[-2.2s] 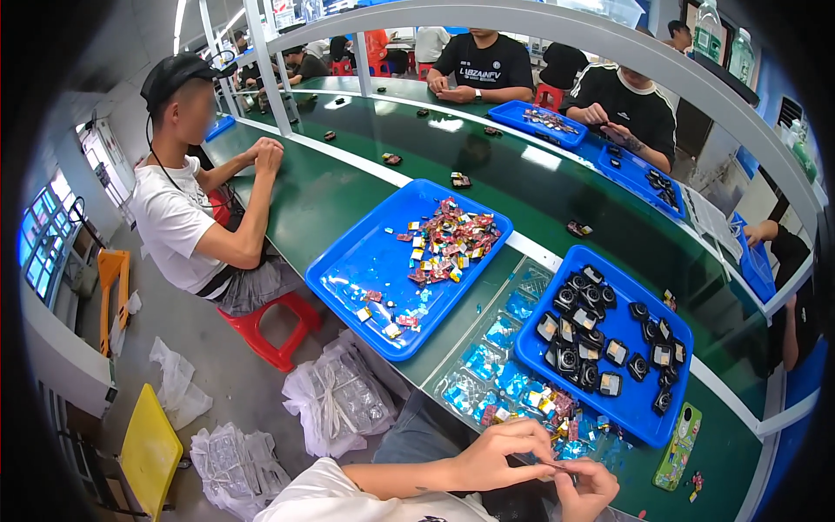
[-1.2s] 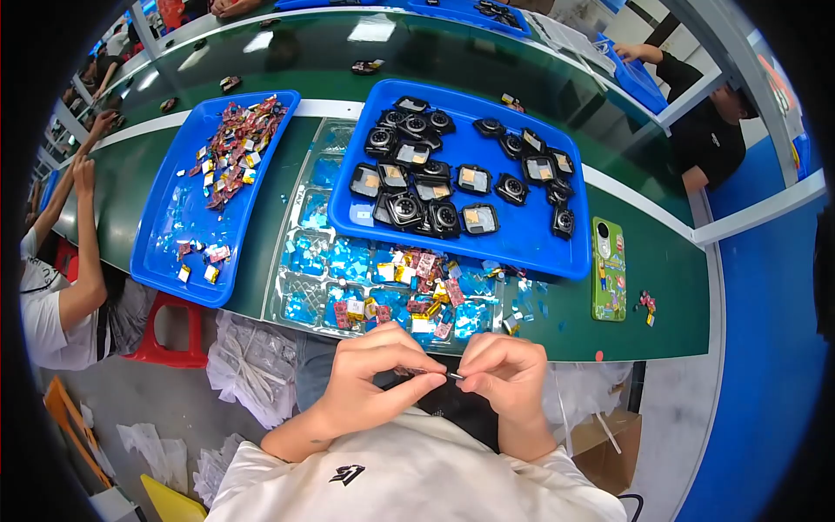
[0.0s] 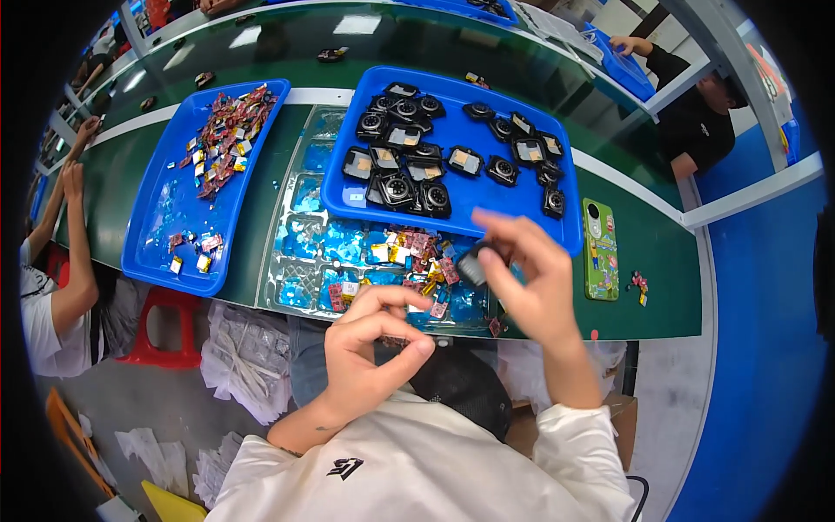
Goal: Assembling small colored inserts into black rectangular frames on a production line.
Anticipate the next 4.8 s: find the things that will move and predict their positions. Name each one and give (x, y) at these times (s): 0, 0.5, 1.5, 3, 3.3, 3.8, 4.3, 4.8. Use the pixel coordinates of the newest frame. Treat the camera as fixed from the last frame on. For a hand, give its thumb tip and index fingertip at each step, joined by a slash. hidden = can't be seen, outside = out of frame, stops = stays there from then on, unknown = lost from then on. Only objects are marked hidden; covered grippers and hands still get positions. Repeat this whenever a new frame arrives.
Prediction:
black watch case: (475, 265) (445, 307) (468, 309) hidden (544, 97) stops
red circuit board with battery: (395, 342) (402, 317) (445, 321) (539, 85) (542, 96) stops
red circuit board with battery: hidden hidden hidden hidden hidden (445, 272) (425, 302) (419, 323)
left hand: (430, 345)/(424, 340) (434, 311)/(432, 305) (437, 329)/(439, 320) (414, 336)/(407, 294) (405, 326)/(402, 300) (424, 334)/(426, 314) (413, 305)/(416, 293) (414, 324)/(411, 315)
right hand: (481, 253)/(477, 217) (450, 318)/(452, 284) (453, 317)/(474, 312) (539, 87)/(546, 103) (554, 101)/(564, 103) (455, 280)/(461, 269) (438, 319)/(439, 307) (434, 332)/(437, 321)

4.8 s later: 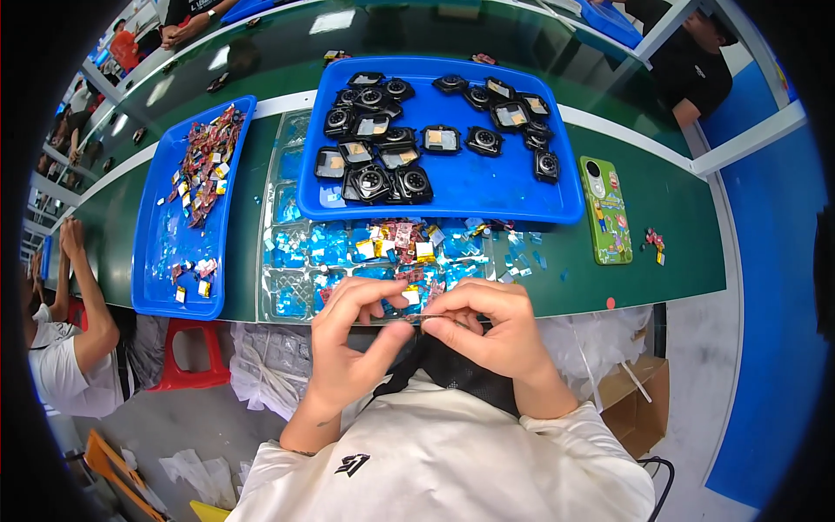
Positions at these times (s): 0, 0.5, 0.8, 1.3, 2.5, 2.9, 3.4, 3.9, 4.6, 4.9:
black watch case: (441, 140) (441, 140) (441, 140) (441, 140) (443, 140) (453, 257) (422, 297) (416, 299) (442, 304) (434, 306)
red circuit board with battery: (412, 317) (409, 324) (389, 330) (411, 335) (397, 340) (377, 324) (379, 321) (388, 323) (429, 314) (424, 322)
left hand: (408, 319)/(402, 311) (413, 321)/(405, 309) (420, 332)/(419, 326) (422, 337)/(420, 332) (427, 336)/(427, 330) (416, 316)/(410, 311) (410, 303)/(403, 304) (417, 303)/(410, 300) (426, 323)/(419, 311) (426, 315)/(413, 305)
right hand: (431, 325)/(431, 313) (451, 310)/(443, 296) (444, 320)/(439, 306) (443, 338)/(431, 325) (453, 137)/(437, 101) (462, 244)/(464, 217) (425, 306)/(420, 270) (432, 302)/(428, 276) (441, 308)/(467, 311) (443, 308)/(456, 296)

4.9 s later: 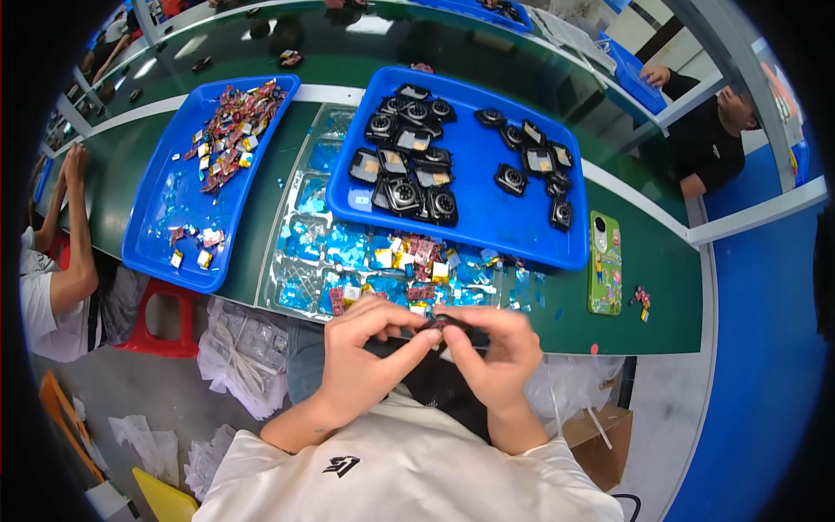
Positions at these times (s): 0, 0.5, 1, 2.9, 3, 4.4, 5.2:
black watch case: (447, 326) (451, 290) (549, 108) (536, 97) stops
red circuit board with battery: (437, 339) (436, 289) (550, 112) (474, 89) stops
bunch of red circuit boards: (237, 125) (237, 125) (237, 125) (239, 126) (238, 127) (463, 272) (427, 277)
left hand: (432, 333)/(422, 321) (418, 328)/(413, 277) (401, 325)/(399, 287) (242, 140)/(243, 105) (241, 141)/(242, 106) (450, 292)/(486, 265) (385, 324)/(405, 279)
right hand: (449, 329)/(465, 320) (518, 300)/(477, 272) (563, 107)/(561, 115) (492, 286)/(499, 283) (492, 286)/(499, 282) (446, 338)/(438, 323) (446, 342)/(453, 291)

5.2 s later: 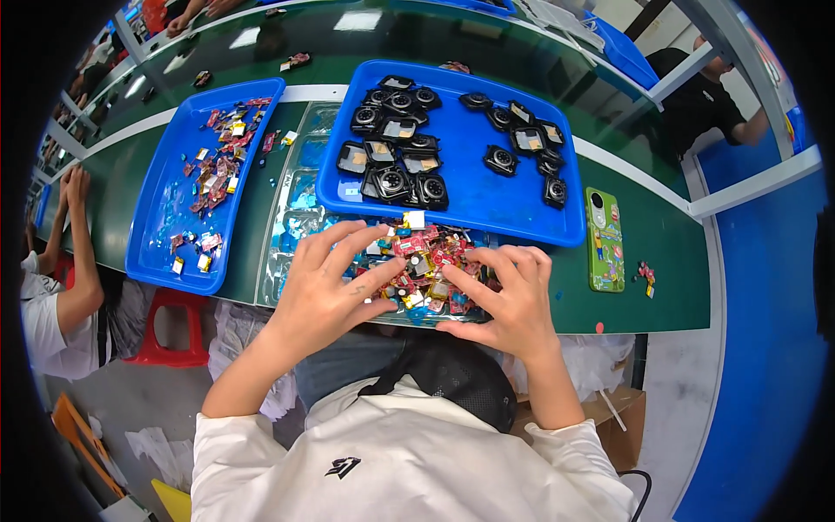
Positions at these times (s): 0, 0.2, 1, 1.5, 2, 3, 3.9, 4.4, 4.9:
red circuit board with battery: hidden hidden (496, 312) (552, 281) (466, 307) (438, 334) (404, 332) (398, 332) (405, 337)
left hand: (384, 311)/(401, 264) (390, 315)/(399, 269) (421, 332)/(401, 286) (428, 335)/(434, 319) (453, 331)/(462, 318) (436, 348)/(424, 336) (435, 335)/(434, 330) (425, 336)/(424, 331) (435, 344)/(435, 338)
right hand: (447, 326)/(450, 273) (449, 332)/(460, 265) (504, 328)/(513, 310) (553, 291)/(554, 280) (475, 329)/(470, 294) (470, 327)/(464, 314) (461, 338)/(466, 330) (500, 254)/(485, 234) (401, 105)/(393, 96)

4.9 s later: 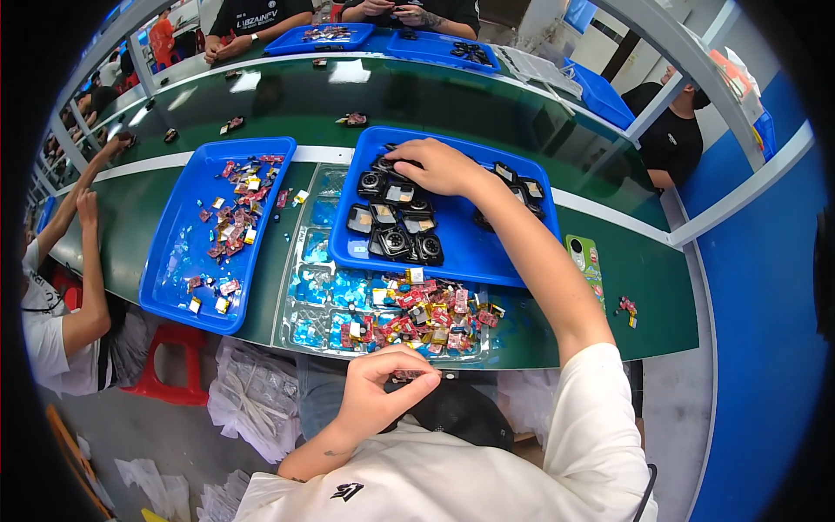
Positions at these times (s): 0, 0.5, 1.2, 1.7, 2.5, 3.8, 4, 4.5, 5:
red circuit board with battery: (407, 375) (405, 375) (389, 367) (393, 362) (422, 364) (471, 142) (448, 95) (370, 124) (370, 124)
black watch case: hidden (479, 236) (426, 354) (429, 352) (442, 356) (478, 142) (452, 101) (368, 125) (368, 125)
left hand: (434, 380)/(434, 375) (435, 380)/(434, 374) (421, 363)/(420, 359) (420, 359)/(419, 354) (411, 368)/(411, 354) (420, 152)/(406, 158) (420, 102)/(407, 108) (436, 115)/(428, 116) (399, 321)/(393, 299)
right hand: (397, 169)/(390, 159) (500, 250)/(494, 234) (428, 368)/(434, 322) (437, 365)/(438, 337) (443, 352)/(451, 335) (507, 333)/(515, 327) (499, 325)/(509, 316) stops

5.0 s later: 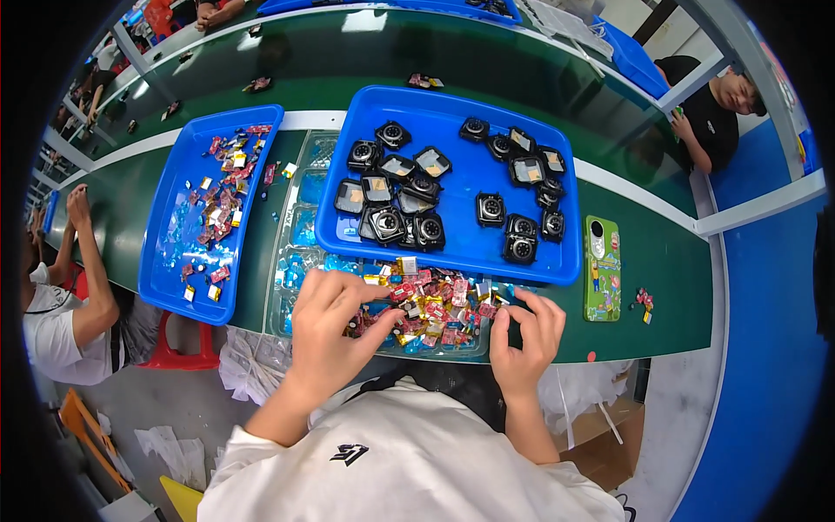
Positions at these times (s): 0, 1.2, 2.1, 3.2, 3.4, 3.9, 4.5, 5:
red circuit board with battery: hidden (454, 298) (439, 338) (425, 349) (399, 357) (387, 356) (389, 358) (394, 334)
black watch case: (519, 249) (519, 249) (519, 249) (519, 249) (519, 249) (519, 249) (524, 249) (453, 312)
left hand: (392, 314)/(385, 292) (406, 318)/(397, 284) (415, 366)/(437, 346) (416, 351)/(417, 347) (419, 366)/(417, 358) (414, 362)/(411, 356) (411, 367)/(408, 364) (434, 327)/(433, 322)
right hand: (504, 312)/(511, 309) (459, 298)/(466, 296) (453, 322)/(460, 308) (435, 351)/(440, 343) (439, 350)/(443, 340) (449, 316)/(461, 307) (524, 259)/(537, 253) (446, 320)/(470, 289)

